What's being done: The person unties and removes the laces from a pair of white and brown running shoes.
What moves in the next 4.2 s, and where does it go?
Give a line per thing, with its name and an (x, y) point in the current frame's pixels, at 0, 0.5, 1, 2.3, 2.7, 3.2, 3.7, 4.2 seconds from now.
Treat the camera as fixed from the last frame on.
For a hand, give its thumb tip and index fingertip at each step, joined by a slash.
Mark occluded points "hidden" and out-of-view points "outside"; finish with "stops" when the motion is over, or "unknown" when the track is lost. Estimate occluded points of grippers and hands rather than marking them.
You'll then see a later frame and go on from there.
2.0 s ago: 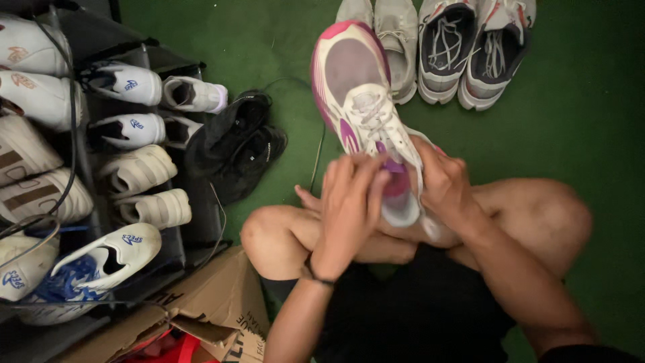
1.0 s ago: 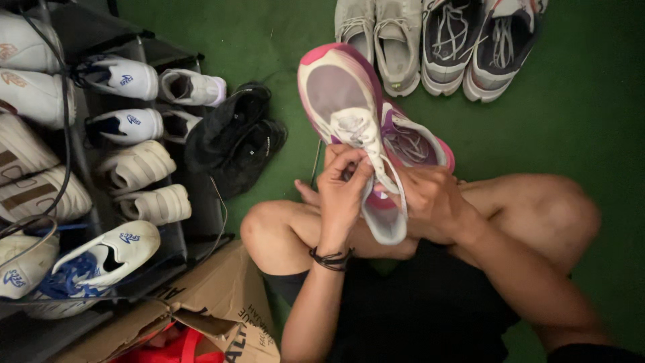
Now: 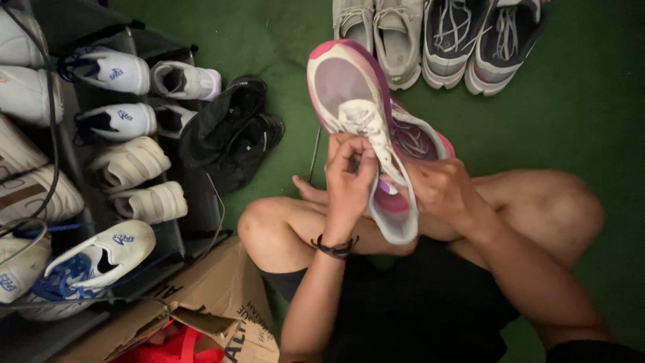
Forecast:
pink and white running shoe: (363, 133) (363, 140) (370, 142) (375, 173) (363, 151) (356, 149) (345, 142) (351, 144)
white shoelace: (361, 126) (362, 134) (366, 132) (385, 161) (373, 156) (353, 156) (346, 142) (356, 142)
left hand: (373, 154)/(371, 153) (377, 156)/(376, 153) (372, 156)/(369, 153) (372, 158)/(366, 153) (373, 167)/(369, 164) (352, 177)/(346, 170) (356, 163)/(353, 159) (367, 170)/(362, 158)
right hand: (392, 184)/(405, 184) (402, 190)/(405, 186) (395, 177)/(413, 181) (400, 158)/(385, 152) (397, 173)/(383, 158) (383, 183)/(378, 152) (378, 190)/(392, 193) (375, 188)/(398, 199)

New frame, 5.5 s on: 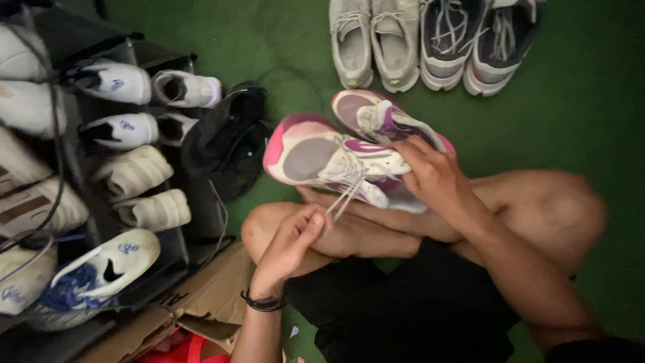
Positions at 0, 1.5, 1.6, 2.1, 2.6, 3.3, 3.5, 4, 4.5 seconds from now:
pink and white running shoe: (345, 164) (366, 138) (370, 137) (348, 169) (345, 191) (349, 196) (348, 185) (350, 177) (359, 158)
white shoelace: (346, 192) (383, 151) (383, 150) (351, 180) (340, 198) (340, 210) (312, 215) (303, 220) (320, 176)
left hand: (316, 214)/(330, 216) (395, 185)/(374, 146) (375, 190)/(374, 156) (344, 205)/(320, 215) (338, 216)/(317, 201) (310, 245)/(325, 232) (246, 261)/(265, 269) (184, 278)/(180, 277) (254, 202)/(247, 196)
right hand: (405, 164)/(391, 147) (421, 176)/(427, 179) (417, 178)/(423, 178) (397, 194)/(400, 186) (393, 203)/(392, 196) (401, 193)/(399, 188) (412, 185)/(404, 186) (403, 183)/(404, 180) (401, 179)/(410, 181)

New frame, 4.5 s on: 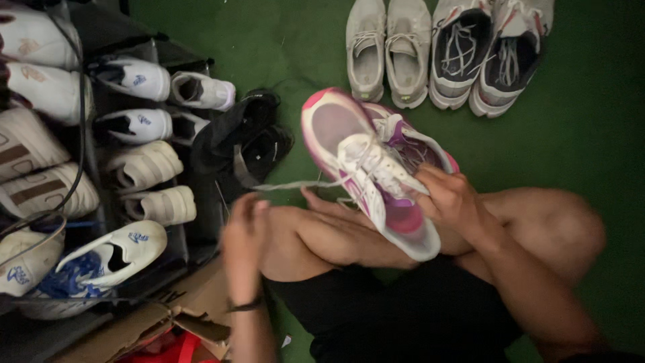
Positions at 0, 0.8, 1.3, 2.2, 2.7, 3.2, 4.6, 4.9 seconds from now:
pink and white running shoe: (368, 166) (368, 146) (351, 145) (373, 150) (372, 151) (370, 159) (365, 162) (362, 158)
white shoelace: (328, 182) (354, 152) (339, 155) (361, 159) (362, 160) (363, 165) stops
left hand: (263, 203)/(255, 197) (344, 169)/(352, 157) (337, 173)/(343, 162) (358, 176)/(361, 171) (353, 177)/(356, 174) (353, 181)/(354, 178) (349, 181)/(353, 180) (347, 181)/(351, 179)
right hand: (408, 188)/(416, 191) (357, 170)/(361, 163) (345, 170)/(344, 163) (372, 170)/(377, 162) (374, 179)/(378, 166) (377, 184)/(384, 181) (374, 188)/(382, 190) (384, 171)/(387, 171)

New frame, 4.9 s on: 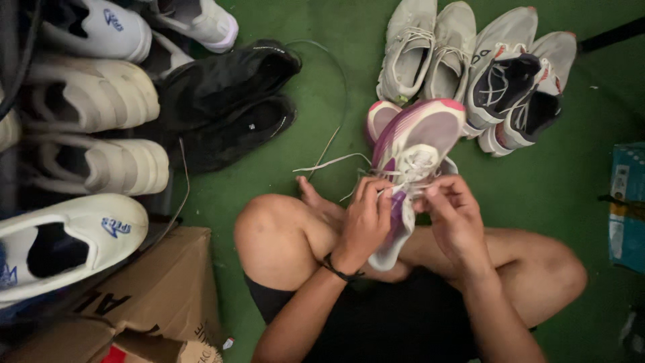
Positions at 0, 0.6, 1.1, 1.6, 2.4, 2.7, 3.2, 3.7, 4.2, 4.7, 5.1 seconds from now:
pink and white running shoe: (413, 171) (399, 173) (388, 172) (388, 169) (385, 169) (394, 168) (389, 169) (399, 192) (385, 203) (394, 221) (408, 220)
white shoelace: (408, 182) (401, 175) (414, 196) (386, 169) (386, 162) (388, 166) (386, 169) (406, 203) (411, 244) (394, 278) (418, 324)
left hand: (388, 191)/(391, 189) (383, 192)/(385, 188) (367, 186)/(371, 183) (375, 191)/(377, 189) (367, 186)/(369, 186) (367, 185)/(368, 185) (371, 194)/(373, 186) (400, 227)/(404, 221) (418, 266)/(413, 268) (354, 305)/(345, 288) outside
right hand: (430, 190)/(431, 191) (406, 200)/(406, 194) (472, 229)/(470, 231) (385, 190)/(395, 186) (395, 201)/(407, 189) (382, 205)/(397, 205) (402, 229)/(423, 212) (422, 240)/(426, 221) (424, 251)/(437, 240) (453, 253)/(451, 236) (469, 261)/(464, 230)

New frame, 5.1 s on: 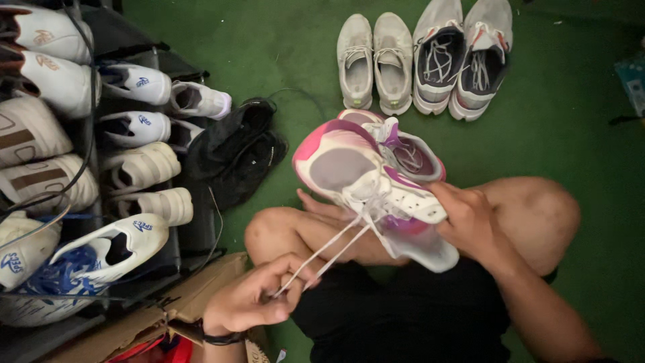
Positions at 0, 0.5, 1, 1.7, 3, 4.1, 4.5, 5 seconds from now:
pink and white running shoe: (373, 194) (379, 195) (370, 209) (379, 168) (374, 147) (374, 144) stops
white shoelace: (333, 247) (324, 254) (361, 211) (367, 166) (371, 149) (378, 147) stops
left hand: (284, 313)/(294, 294) (259, 311)/(273, 302) (328, 251)/(306, 210) (345, 194)/(344, 208) (380, 164)/(376, 149) (381, 153)/(377, 150) stops
right hand: (442, 216)/(424, 188) (448, 214)/(428, 190) (441, 233)/(421, 217) (432, 200)/(423, 188) (378, 189)/(391, 157) (393, 154)/(383, 145) (389, 152)/(386, 144) (390, 152)/(391, 152)

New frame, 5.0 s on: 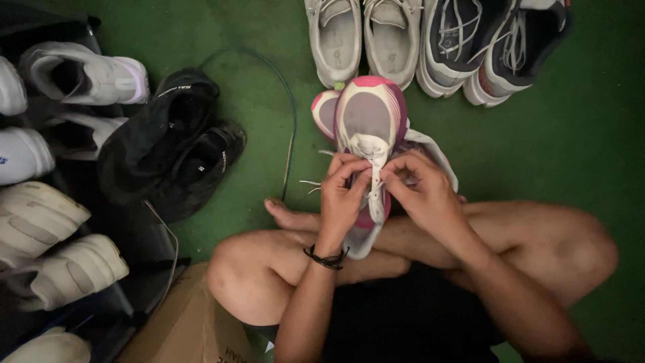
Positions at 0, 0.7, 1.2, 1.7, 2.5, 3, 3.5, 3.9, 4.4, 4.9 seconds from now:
pink and white running shoe: (369, 156) (377, 151) (371, 156) (369, 156) (337, 176) (339, 175) (345, 171) (347, 168) (348, 167) (345, 162)
white shoelace: (369, 166) (377, 164) (371, 174) (373, 165) (350, 191) (343, 194) (314, 183) (315, 144) (358, 171) (351, 162)
left hand: (370, 170)/(372, 164) (380, 166)/(378, 161) (371, 174)/(372, 169) (377, 173)/(377, 166) (334, 199)/(340, 197) (331, 210)/(336, 201) (246, 177)/(257, 179) (299, 150)/(281, 116) (340, 161)/(351, 160) (345, 167)/(343, 169)
right hand: (385, 173)/(386, 172) (391, 172)/(391, 171) (366, 214)/(386, 175) (376, 212)/(382, 179) (381, 209)/(383, 196) (380, 208)/(391, 206) (382, 206)/(393, 204) (377, 205)/(387, 201) (380, 203)/(389, 199) (373, 199)/(383, 197)

